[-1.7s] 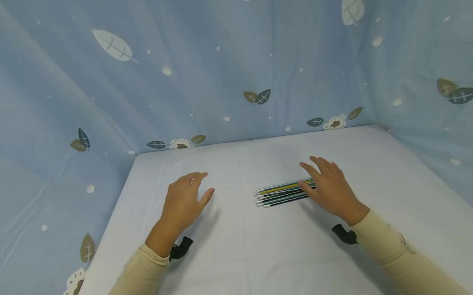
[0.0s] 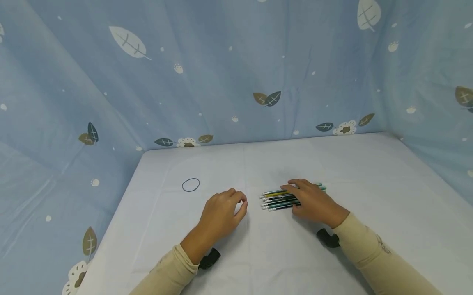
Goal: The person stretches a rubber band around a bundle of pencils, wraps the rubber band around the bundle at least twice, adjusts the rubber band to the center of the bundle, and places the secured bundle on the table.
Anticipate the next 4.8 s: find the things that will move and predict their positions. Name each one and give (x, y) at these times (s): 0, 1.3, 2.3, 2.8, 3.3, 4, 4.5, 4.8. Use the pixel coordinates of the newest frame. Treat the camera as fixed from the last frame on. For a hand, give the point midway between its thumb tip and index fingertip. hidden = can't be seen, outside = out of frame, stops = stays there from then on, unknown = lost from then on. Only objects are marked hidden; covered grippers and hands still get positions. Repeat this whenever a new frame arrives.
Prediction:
bundle of pencils: (288, 197) (291, 204) (295, 209) (295, 210) (295, 210) (292, 206) (284, 204) (278, 203)
left hand: (244, 205) (253, 213) (257, 216) (257, 217) (257, 216) (254, 214) (248, 197) (244, 189)
right hand: (288, 198) (292, 207) (295, 213) (293, 213) (292, 213) (289, 209) (279, 205) (271, 206)

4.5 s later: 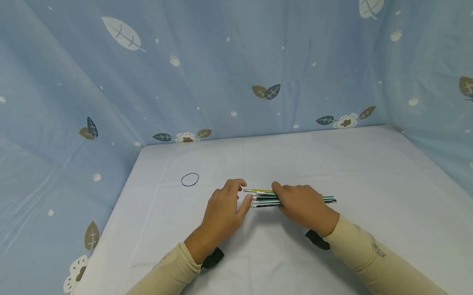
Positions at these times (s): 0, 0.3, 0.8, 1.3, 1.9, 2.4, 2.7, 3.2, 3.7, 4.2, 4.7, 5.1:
bundle of pencils: (284, 198) (277, 197) (270, 202) (269, 205) (271, 203) (273, 201) stops
left hand: (247, 191) (243, 183) (232, 178) (235, 181) (243, 188) (248, 197) (246, 196) (246, 197) (243, 197) (239, 196) (241, 191) (243, 191)
right hand: (279, 200) (270, 200) (261, 205) (259, 208) (262, 205) stops

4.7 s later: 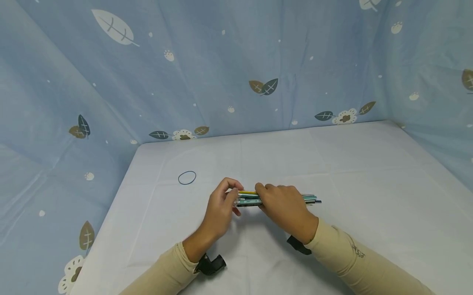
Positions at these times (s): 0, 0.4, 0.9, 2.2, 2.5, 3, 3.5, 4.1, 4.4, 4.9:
bundle of pencils: (272, 198) (273, 199) (269, 200) (262, 194) (263, 194) (262, 197) (260, 201) (262, 201) (261, 200) (260, 197)
left hand: (238, 189) (240, 189) (242, 194) (234, 189) (234, 188) (227, 181) (226, 177) (228, 177) (228, 172) (203, 168)
right hand: (261, 201) (263, 203) (260, 205) (266, 191) (268, 192) (268, 195) (264, 201) (263, 202) (265, 201) (266, 197)

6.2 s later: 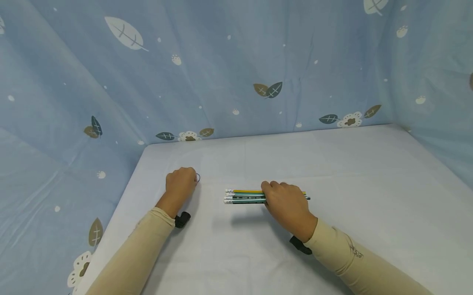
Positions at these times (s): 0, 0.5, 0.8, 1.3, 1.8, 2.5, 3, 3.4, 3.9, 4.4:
bundle of pencils: (264, 196) (265, 195) (266, 193) (271, 189) (274, 187) (278, 180) (279, 179) stops
blue rubber band: (197, 177) (212, 178) (222, 177) (233, 177) (236, 180) (243, 182) stops
left hand: (193, 184) (208, 184) (216, 182) (225, 182) (234, 187) (242, 191) (243, 191) stops
right hand: (269, 199) (270, 199) (271, 197) (275, 193) (277, 191) (281, 185) (282, 182) stops

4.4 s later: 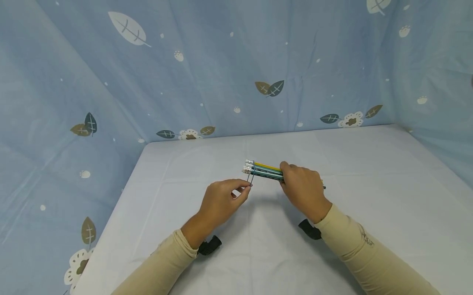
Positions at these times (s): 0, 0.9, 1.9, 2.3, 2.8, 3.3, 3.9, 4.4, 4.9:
bundle of pencils: (282, 175) (279, 177) (278, 176) (275, 177) (274, 180) (271, 186) (270, 191) (271, 194) (273, 189)
blue rubber band: (251, 175) (253, 180) (248, 176) (245, 179) (239, 183) (239, 193) (237, 197) (237, 195) (240, 187)
left hand: (248, 189) (254, 195) (247, 185) (242, 181) (238, 177) (237, 184) (238, 190) (237, 189) (240, 184)
right hand: (283, 179) (281, 181) (279, 178) (276, 179) (274, 181) (270, 188) (269, 193) (271, 194) (274, 191)

